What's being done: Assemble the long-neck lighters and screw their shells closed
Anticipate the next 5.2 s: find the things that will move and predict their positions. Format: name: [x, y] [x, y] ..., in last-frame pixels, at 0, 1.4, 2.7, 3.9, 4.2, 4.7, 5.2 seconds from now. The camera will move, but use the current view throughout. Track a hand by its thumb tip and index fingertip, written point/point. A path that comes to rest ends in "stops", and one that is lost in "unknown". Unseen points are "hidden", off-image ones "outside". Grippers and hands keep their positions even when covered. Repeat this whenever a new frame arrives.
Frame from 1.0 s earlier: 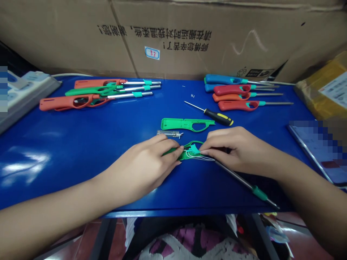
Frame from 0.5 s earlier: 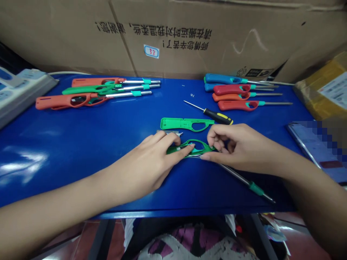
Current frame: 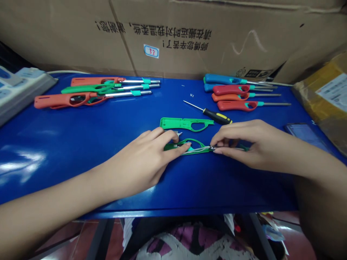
right hand: [216, 150]/[214, 150] [208, 150]/[202, 149] [217, 146]/[209, 152] [207, 146]/[205, 147] [208, 148]/[200, 151] stops

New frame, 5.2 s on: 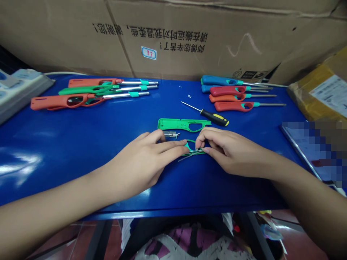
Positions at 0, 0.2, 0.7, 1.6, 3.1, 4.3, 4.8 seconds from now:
green lighter shell half with wiring: [184, 149] [184, 150] [184, 150] [184, 150] [183, 149] [183, 149] [176, 149]
left hand: [166, 158]/[188, 153] [165, 159]/[188, 153] [165, 158]/[187, 153] [166, 158]/[190, 152] [165, 159]/[187, 153] [166, 159]/[188, 152] [168, 143]/[174, 133]
right hand: [206, 149]/[198, 150] [207, 149]/[200, 151] [206, 149]/[201, 152] [207, 149]/[196, 151] [198, 151]/[197, 152] [197, 157]/[191, 152] [193, 157]/[188, 156]

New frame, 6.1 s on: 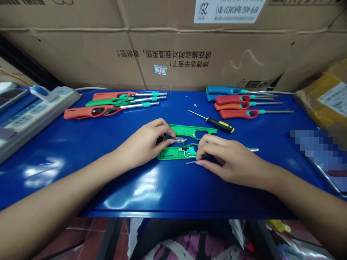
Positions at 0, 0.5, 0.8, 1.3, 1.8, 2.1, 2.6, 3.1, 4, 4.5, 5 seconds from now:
clear gas canister: [173, 139] [184, 145] [184, 149] [184, 147] [184, 150] stops
left hand: [175, 139]/[176, 138] [183, 146]/[186, 145] [186, 150]/[189, 149] [186, 149]/[190, 147] [188, 151]/[192, 149] stops
right hand: [200, 162]/[200, 163] [202, 146]/[203, 146] [203, 148]/[205, 148] [202, 150]/[205, 155] [203, 153]/[204, 158] [203, 153]/[206, 158] [203, 154]/[205, 159] [202, 151]/[204, 157] [202, 150]/[203, 156] [201, 150]/[201, 155] [199, 149]/[199, 153]

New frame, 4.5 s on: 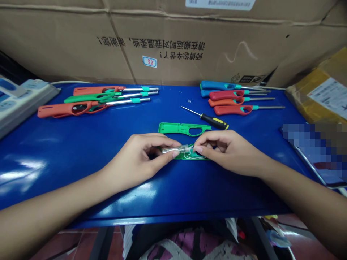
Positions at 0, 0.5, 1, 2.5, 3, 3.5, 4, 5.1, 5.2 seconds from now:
left hand: [179, 154]/[183, 149] [181, 153]/[183, 148] [182, 152]/[183, 146] [181, 149]/[183, 144] [181, 148]/[182, 144] [172, 155]/[179, 152] [172, 155]/[177, 149] [176, 154]/[179, 149] [175, 155]/[180, 148]
right hand: [194, 149]/[195, 154] [193, 148]/[193, 153] [193, 149]/[192, 151] [192, 145]/[193, 149] [191, 146]/[192, 150] [198, 154]/[189, 142] [197, 164]/[182, 153] [197, 164]/[182, 150] [197, 163]/[182, 149]

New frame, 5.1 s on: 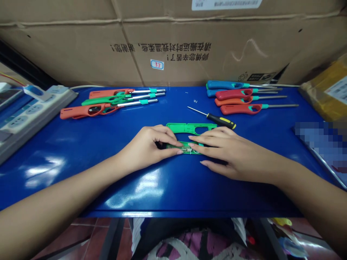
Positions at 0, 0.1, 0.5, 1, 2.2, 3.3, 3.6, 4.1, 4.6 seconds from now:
clear gas canister: [178, 147] [179, 148] [180, 147] [180, 146] [179, 149] [179, 157] [185, 161] stops
left hand: [183, 152]/[186, 148] [183, 153]/[187, 147] [179, 149]/[183, 144] [181, 148]/[181, 143] [182, 149]/[188, 146] [184, 160]/[185, 156] [186, 165]/[186, 160] [183, 165]/[184, 164] [184, 166]/[184, 164]
right hand: [204, 163]/[189, 148] [204, 162]/[189, 148] [205, 154]/[189, 147] [205, 152]/[189, 146] [204, 154]/[191, 144] [201, 148]/[199, 149] [200, 151]/[200, 150] [200, 150]/[203, 151] [201, 153]/[204, 158]

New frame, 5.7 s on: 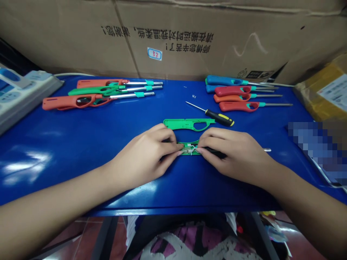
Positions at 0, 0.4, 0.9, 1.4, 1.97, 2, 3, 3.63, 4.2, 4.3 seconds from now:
left hand: [181, 153]/[186, 151] [180, 153]/[186, 150] [180, 153]/[185, 151] [182, 156]/[197, 150] stops
right hand: [202, 148]/[199, 151] [200, 149]/[199, 151] [200, 151]/[202, 152] [201, 148]/[200, 152] [202, 148]/[203, 151] [201, 148]/[203, 151] [202, 147]/[204, 149] [205, 150]/[204, 151] [213, 153]/[212, 156] [213, 153]/[212, 155]

